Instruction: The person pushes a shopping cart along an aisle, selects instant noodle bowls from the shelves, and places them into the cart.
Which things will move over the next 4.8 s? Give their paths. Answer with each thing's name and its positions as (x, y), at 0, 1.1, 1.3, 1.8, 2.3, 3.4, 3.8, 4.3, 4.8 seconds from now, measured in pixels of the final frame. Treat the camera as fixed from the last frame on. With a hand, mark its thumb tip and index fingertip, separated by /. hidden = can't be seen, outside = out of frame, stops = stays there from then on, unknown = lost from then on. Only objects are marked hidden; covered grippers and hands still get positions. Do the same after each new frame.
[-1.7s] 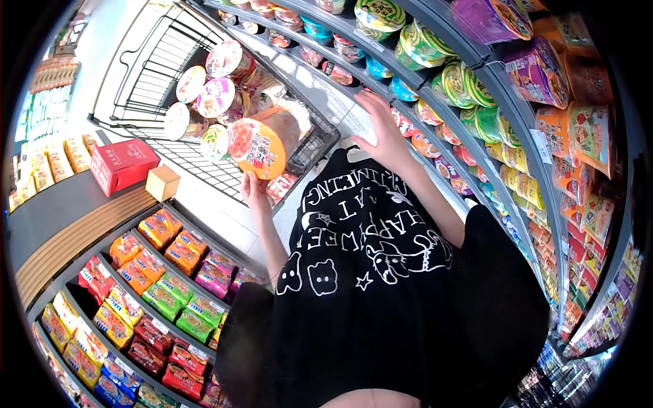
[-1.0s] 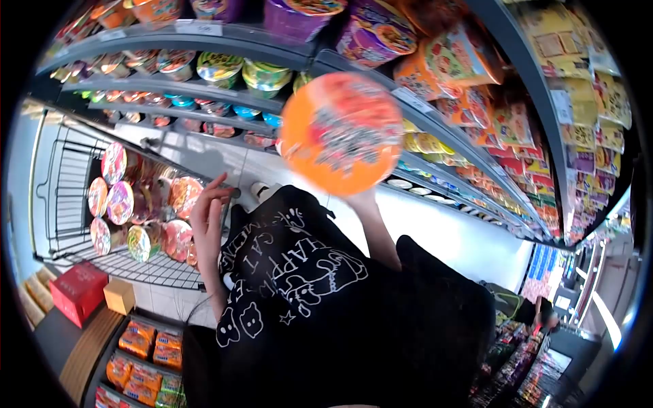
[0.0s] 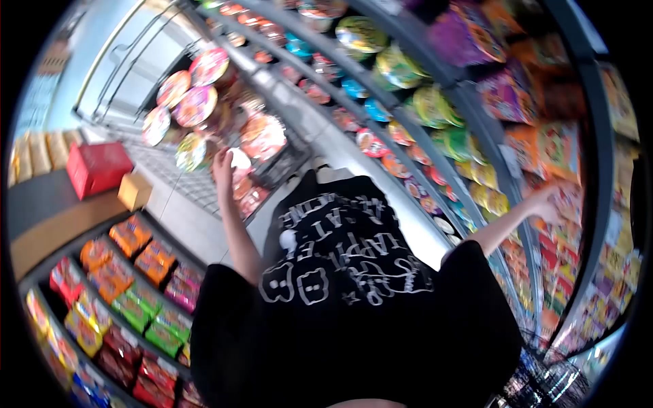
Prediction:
green noodle bowl: (194, 152) (199, 155) (203, 156) (291, 146) (332, 44) (364, 31) stops
purple noodle bowl: (197, 106) (197, 106) (197, 106) (197, 106) (197, 106) (197, 106) (198, 107) (210, 115) (293, 129)
left hand: (230, 153)/(229, 150) (195, 164)/(201, 162) (201, 174)/(209, 174) (268, 176)/(278, 179) (265, 163)/(282, 162) (252, 167)/(215, 169) (205, 113)/(201, 123) (209, 133)/(213, 133) (264, 149)/(270, 160)
right hand: (562, 186)/(570, 210) (369, 167)/(383, 145) (358, 162)/(368, 138) (301, 182)/(318, 117) (319, 71)/(352, 46) (318, 125)/(337, 100) (321, 160)/(329, 132) (315, 155)/(327, 123) (302, 161)/(325, 101)

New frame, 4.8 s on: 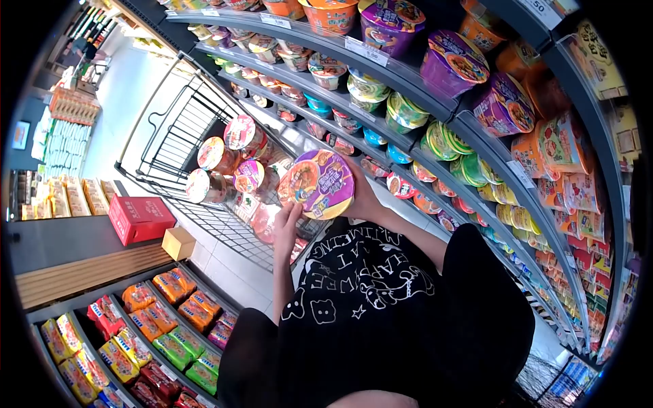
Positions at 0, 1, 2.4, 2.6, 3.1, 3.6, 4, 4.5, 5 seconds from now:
purple noodle bowl: (318, 185) outside (397, 3) stops
purple noodle bowl: (252, 176) (252, 176) (249, 176) (256, 179) (337, 187) (484, 58) (471, 44) stops
left hand: (297, 204)/(303, 213) (288, 207)/(292, 201) (250, 187)/(252, 189) (255, 198)/(257, 199) (307, 209)/(311, 213) (307, 195)/(316, 196) (286, 202)/(291, 198) (251, 182)/(258, 182) (240, 147)/(249, 149)
right hand: (329, 211)/(341, 158) (382, 1)/outside (367, 193)/(378, 168) (359, 194)/(371, 166) (347, 217)/(366, 160) (456, 67)/(507, 61) (459, 42)/(503, 42) (434, 95)/(476, 93) (371, 187)/(390, 162)

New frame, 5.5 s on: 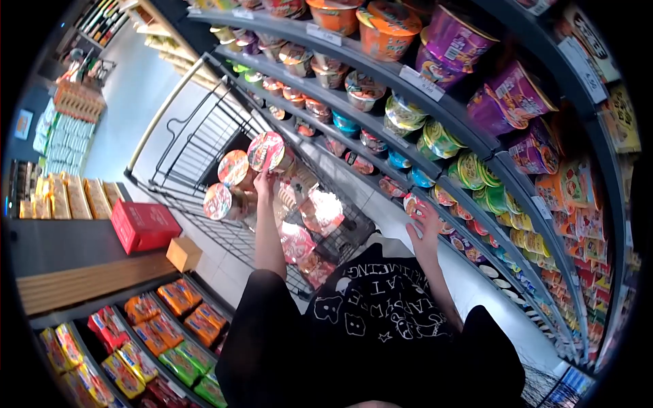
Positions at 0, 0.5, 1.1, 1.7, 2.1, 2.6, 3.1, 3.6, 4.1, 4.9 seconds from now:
red noodle bowl: (267, 153) (303, 230) outside outside stops
red noodle bowl: hidden (268, 154) (268, 154) (268, 154) (268, 154) (267, 150) (264, 171) (235, 23) outside (247, 159)
wire shopping cart: (250, 184) (250, 184) (231, 167) (228, 155) (218, 149) stops
left hand: (265, 168)/(268, 169) (283, 251)/(292, 252) (331, 220)/(329, 217) (319, 206)/(318, 206) (264, 165)/(266, 169) (256, 147)/(260, 151) (237, 172)/(242, 177) (226, 162)/(237, 162) (225, 176)/(234, 174) (221, 178)/(230, 171)
right hand: (407, 226)/(425, 202) (320, 256)/(317, 200) (266, 9)/outside outside outside (281, 122)/(289, 96) (256, 154)/(241, 115) (205, 44)/(230, 8) (210, 10)/outside (242, 154)/(235, 110)

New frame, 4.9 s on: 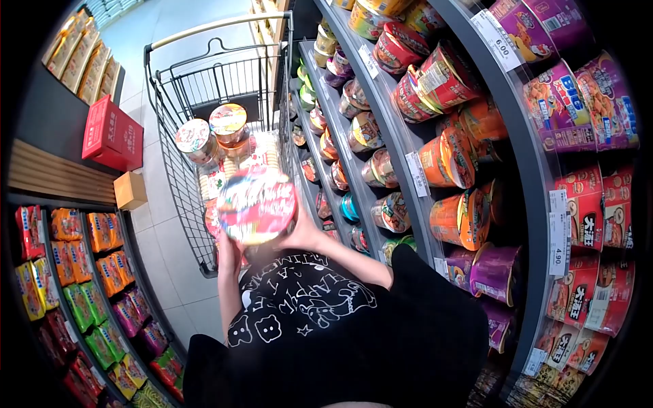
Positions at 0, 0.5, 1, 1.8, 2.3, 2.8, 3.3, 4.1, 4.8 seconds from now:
red noodle bowl: (257, 207) (396, 13) (415, 28) stops
white-lidded dark noodle bowl: (195, 138) (195, 138) (195, 138) (195, 139) (212, 179) (268, 203) (359, 130) (369, 128) (369, 128)
left hand: (224, 223)/(236, 215) (211, 226)/(223, 218) (209, 226)/(216, 219) (188, 148)/(192, 156) (202, 198)/(206, 202) (224, 225)/(234, 231) (220, 230)/(229, 233) (218, 207)/(224, 208) (206, 159)/(210, 165)
right hand: (269, 244)/(288, 179) (369, 23)/(430, 31) (386, 18)/(396, 32) (295, 235)/(311, 207) (283, 227)/(293, 207) (290, 212)/(283, 202) (368, 135)/(371, 130) (338, 172)/(330, 173) (308, 252)/(307, 251)

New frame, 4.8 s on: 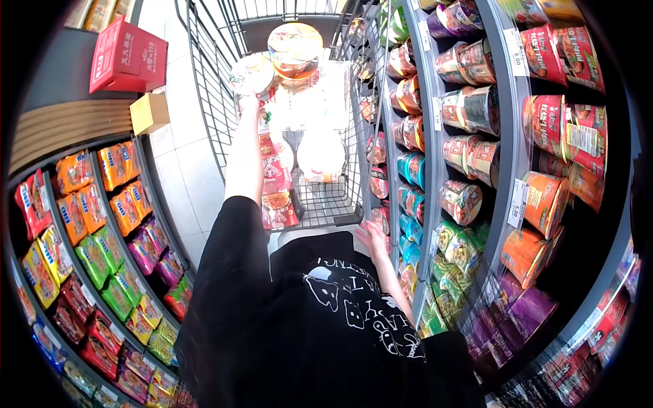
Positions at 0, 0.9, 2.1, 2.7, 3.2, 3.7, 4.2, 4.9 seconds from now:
white-lidded noodle bowl: (252, 76) (354, 212) (468, 204) stops
orange noodle bowl: (295, 46) (295, 46) (295, 46) (293, 39) (307, 50) (426, 232) (576, 242) (574, 218)
orange noodle bowl: hidden hidden hidden hidden hidden (348, 80) (348, 80) (299, 59)
left hand: (255, 88)/(259, 96) (320, 214)/(322, 218) (298, 79)/(296, 84) (281, 50)/(284, 57) (291, 64)/(294, 68) (384, 222)/(374, 233) (367, 181)/(368, 181) (293, 71)/(297, 78)
right hand: (370, 224)/(366, 220) (381, 210)/(371, 190) (480, 219)/(470, 208) (472, 236)/(462, 229) (449, 226)/(455, 217) (411, 269)/(474, 237) (572, 246)/(578, 272) (558, 254)/(570, 277)

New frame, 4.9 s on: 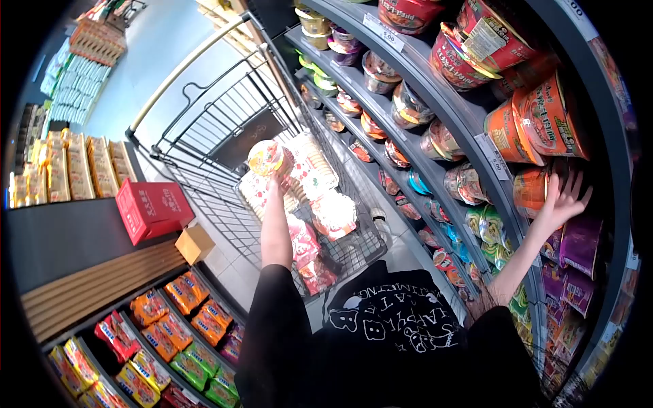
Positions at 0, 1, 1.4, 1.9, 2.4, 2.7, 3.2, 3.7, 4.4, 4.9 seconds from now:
orange noodle bowl: (268, 159) (365, 256) (515, 227) (572, 210) (571, 199) stops
black meal tub with red lid: (317, 275) (317, 275) (317, 275) (317, 275) (317, 275) (319, 273) (315, 272) (315, 264) (325, 265) (346, 249)
left hand: (272, 169)/(279, 172) (336, 269)/(344, 269) (318, 248)/(306, 243) (320, 263)/(296, 257) (334, 265)/(296, 264) (327, 263)/(292, 262) (320, 265)/(296, 262) (302, 268)/(296, 265) (291, 266)/(303, 258) (322, 267)/(322, 261)
right hand: (554, 174)/(588, 183) (377, 287)/(386, 227) (477, 266)/(496, 246) (571, 210)/(595, 236) (561, 212)/(586, 239) (509, 238)/(545, 245) (466, 238)/(502, 224) (431, 235)/(453, 211) (349, 266)/(343, 241) (361, 254)/(370, 245)

